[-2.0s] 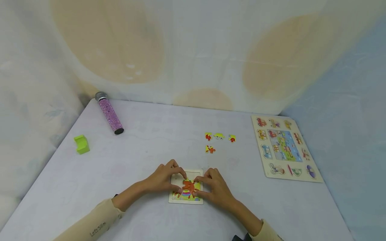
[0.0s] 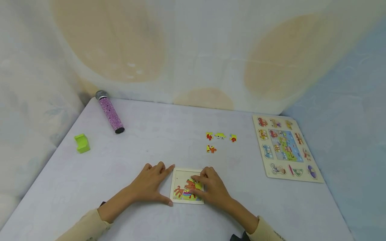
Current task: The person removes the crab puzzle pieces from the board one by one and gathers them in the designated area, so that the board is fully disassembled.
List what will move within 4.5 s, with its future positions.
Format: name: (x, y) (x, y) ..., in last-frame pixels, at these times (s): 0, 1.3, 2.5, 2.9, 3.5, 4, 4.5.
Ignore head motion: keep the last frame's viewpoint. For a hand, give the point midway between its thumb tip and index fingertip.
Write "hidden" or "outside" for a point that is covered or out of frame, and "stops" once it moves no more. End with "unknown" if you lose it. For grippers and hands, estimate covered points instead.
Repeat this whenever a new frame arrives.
orange crab-body jigsaw piece: (191, 185) (221, 159) (223, 151) stops
right hand: (191, 185) (222, 159) (205, 173) (199, 186) (200, 187) (200, 190) (199, 185)

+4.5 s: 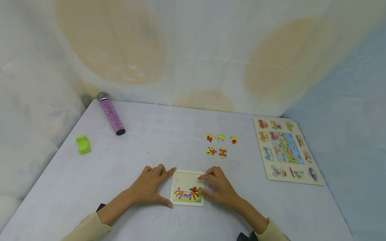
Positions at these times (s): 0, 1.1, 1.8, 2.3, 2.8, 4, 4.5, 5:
yellow jigsaw piece with orange crab arm: (196, 190) (196, 190) (196, 186) (196, 186) (196, 186) (236, 156) stops
right hand: (199, 187) (195, 187) (198, 185) (199, 188) (199, 188) (239, 156) (227, 162) (192, 189)

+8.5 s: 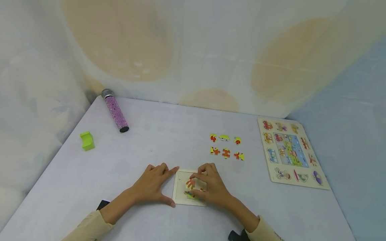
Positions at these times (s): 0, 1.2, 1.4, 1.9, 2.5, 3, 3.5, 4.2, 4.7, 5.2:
yellow corner jigsaw piece with crab legs: (191, 183) (212, 164) stops
left hand: (178, 186) (178, 186) (178, 186) (178, 186) (178, 186) (189, 193) (189, 190) (189, 190) (189, 188) (184, 186)
right hand: (190, 185) (204, 185) (201, 195) (201, 195) (190, 191) (197, 191) stops

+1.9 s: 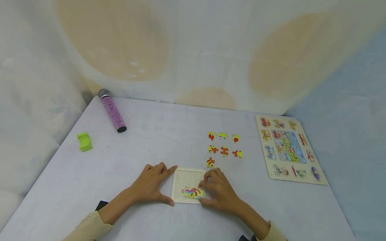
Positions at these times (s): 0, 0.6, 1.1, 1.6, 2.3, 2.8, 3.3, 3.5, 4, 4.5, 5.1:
left hand: (177, 185) (177, 185) (188, 191) (188, 189) (188, 189) (187, 186) (183, 185) (179, 185) stops
right hand: (200, 193) (189, 190) (196, 190) (197, 191) (197, 191) (196, 191) (195, 190) (193, 190) (187, 190) (187, 189) (193, 188)

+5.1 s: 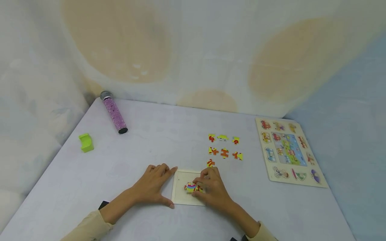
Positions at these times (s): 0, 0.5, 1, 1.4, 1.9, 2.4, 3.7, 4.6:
rainbow-striped jigsaw piece: (191, 188) (219, 176) (225, 167) stops
yellow-green corner jigsaw piece with crab legs: (200, 189) (200, 189) (200, 189) (200, 189) (198, 191) (198, 192) (202, 188) (241, 169)
right hand: (193, 189) (220, 176) (227, 167) (216, 174) (199, 192) (198, 194) (204, 189) (241, 169)

